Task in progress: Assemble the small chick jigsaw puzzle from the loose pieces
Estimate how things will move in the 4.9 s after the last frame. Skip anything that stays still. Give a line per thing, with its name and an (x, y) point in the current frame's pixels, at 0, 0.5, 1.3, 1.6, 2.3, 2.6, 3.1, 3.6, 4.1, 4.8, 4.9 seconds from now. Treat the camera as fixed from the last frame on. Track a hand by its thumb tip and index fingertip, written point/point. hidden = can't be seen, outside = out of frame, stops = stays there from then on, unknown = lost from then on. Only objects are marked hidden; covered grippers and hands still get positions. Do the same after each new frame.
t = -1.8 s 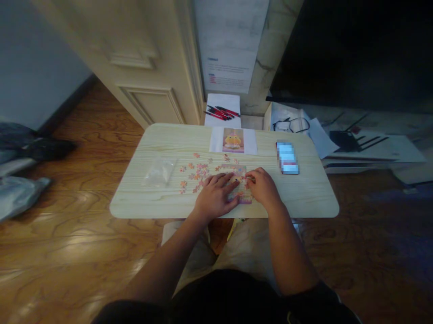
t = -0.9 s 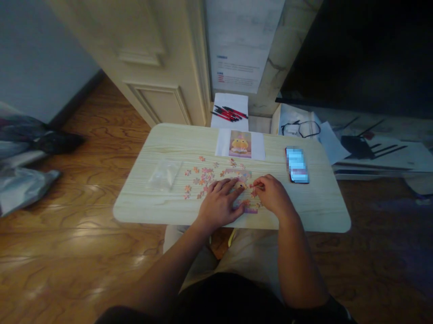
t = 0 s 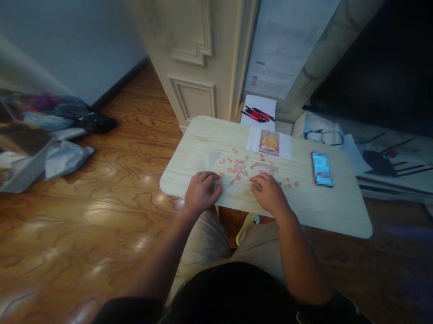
left hand: (219, 185)/(221, 178) (222, 187)/(224, 180) (221, 188)/(224, 182) (221, 188)/(224, 181) (221, 189)/(225, 181) (221, 189)/(225, 183) (223, 189)/(226, 181) (226, 194)/(232, 185) (226, 191)/(227, 179) (237, 188)/(241, 182) (235, 189)/(238, 183)
right hand: (253, 184)/(248, 181) (237, 191)/(229, 184) (239, 195)/(232, 188) (239, 195)/(231, 188) (242, 193)/(233, 188) (241, 195)/(231, 188) (236, 198)/(228, 190) (232, 194)/(232, 181) (240, 186)/(239, 181) (242, 182)/(241, 178) (243, 181)/(243, 176)

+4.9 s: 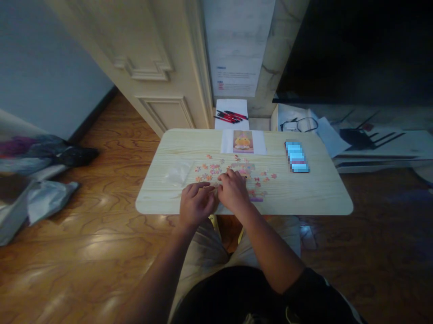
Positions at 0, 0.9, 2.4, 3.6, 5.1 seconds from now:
pink and orange puzzle piece: (220, 182) (250, 171) (264, 175) (259, 182) hidden
left hand: (212, 195)/(214, 189) (238, 191)/(241, 180) (248, 192)/(247, 178) stops
right hand: (220, 185)/(219, 180) (253, 173)/(247, 171) (265, 175)/(260, 174) (258, 183)/(258, 183) (273, 175)/(268, 173)

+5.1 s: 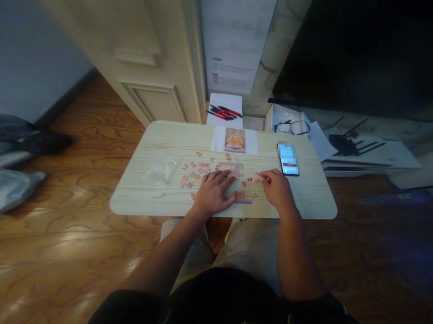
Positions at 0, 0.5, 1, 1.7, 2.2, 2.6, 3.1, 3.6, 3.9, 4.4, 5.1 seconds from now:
pink puzzle piece: hidden (260, 182) (252, 177) (242, 175) (243, 176) (243, 175) (243, 176) (243, 176) (241, 177) (246, 183) (264, 179)
left hand: (236, 194)/(236, 179) (237, 194)/(237, 180) (237, 195)/(237, 180) (235, 193)/(235, 182) (235, 193)/(235, 181) (234, 193)/(234, 182) (232, 190)/(230, 185) (233, 191)/(233, 181) (233, 191)/(232, 181) (236, 203)/(243, 188) (236, 203)/(243, 185)
right hand: (264, 178)/(259, 176) (261, 183)/(257, 179) (255, 178)/(252, 177) (246, 178)/(240, 176) (247, 178)/(243, 177) (248, 179)/(243, 178) (248, 179)/(243, 178) (246, 178)/(242, 179) (245, 180)/(241, 181) (249, 184)/(247, 184) (266, 183)/(264, 182)

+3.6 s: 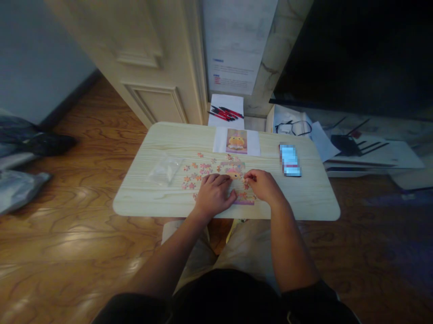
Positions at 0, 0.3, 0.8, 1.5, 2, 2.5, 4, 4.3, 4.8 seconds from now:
pink puzzle piece: (244, 176) (243, 178) (247, 183) (266, 180) hidden hidden hidden (267, 179) (263, 181)
pale pink and cream puzzle piece: (258, 175) (258, 175) (258, 175) (258, 175) (257, 172) (246, 173) (262, 169) stops
left hand: (234, 192)/(235, 182) (234, 192)/(234, 182) (238, 204)/(245, 189) (238, 204)/(245, 186) (237, 202)/(241, 186) (238, 198)/(241, 184) (238, 197)/(240, 183) stops
right hand: (248, 179)/(243, 180) (247, 180)/(243, 182) (250, 185)/(249, 185) (268, 184)/(266, 183) (259, 175)/(256, 172) (248, 175)/(246, 175) (266, 181)/(264, 180) (278, 180)/(271, 175) (265, 182)/(264, 179)

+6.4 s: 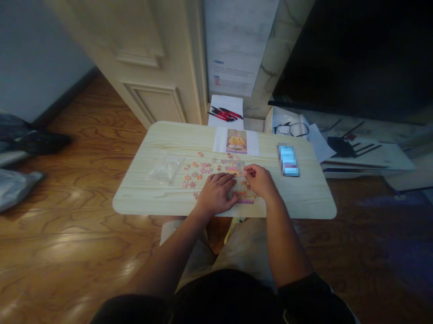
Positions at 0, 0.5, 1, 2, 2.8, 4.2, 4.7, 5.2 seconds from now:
pink puzzle piece: (244, 171) (246, 173) (248, 179) hidden (269, 188) stops
small pink puzzle piece: hidden hidden hidden hidden hidden (244, 170) (245, 171) (218, 183)
left hand: (237, 195)/(238, 183) (236, 195)/(238, 183) (236, 195)/(237, 183) (237, 195)/(239, 183) (188, 194)/(190, 188) (190, 193)/(193, 186) stops
right hand: (247, 173)/(243, 170) (247, 174)/(248, 175) (248, 178)/(249, 180) (255, 184)/(252, 177) (193, 177)/(195, 175) (242, 173)/(239, 170) (247, 174)/(244, 172) (220, 186)/(216, 185)

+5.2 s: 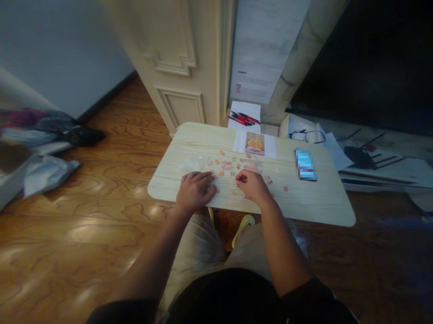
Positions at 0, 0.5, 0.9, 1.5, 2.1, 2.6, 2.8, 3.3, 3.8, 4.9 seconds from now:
pink and purple puzzle piece: hidden hidden hidden hidden (224, 162) (225, 171) (223, 185) (226, 188) (261, 183) (256, 192)
left hand: (214, 186)/(216, 179) (215, 188)/(215, 177) (215, 195)/(218, 191) (215, 192)/(216, 186) (208, 191)/(211, 186) (207, 193)/(210, 188) (210, 200)/(212, 196) (213, 204)/(216, 193) (225, 200)/(228, 189) (255, 208)/(258, 199)
right hand: (239, 182)/(236, 181) (239, 178)/(236, 175) (232, 175)/(231, 175) (235, 170)/(233, 169) (225, 162)/(225, 163) (227, 173)/(224, 173) (224, 185)/(222, 185) (229, 188)/(226, 189) (264, 186)/(260, 183) (262, 196)/(252, 191)

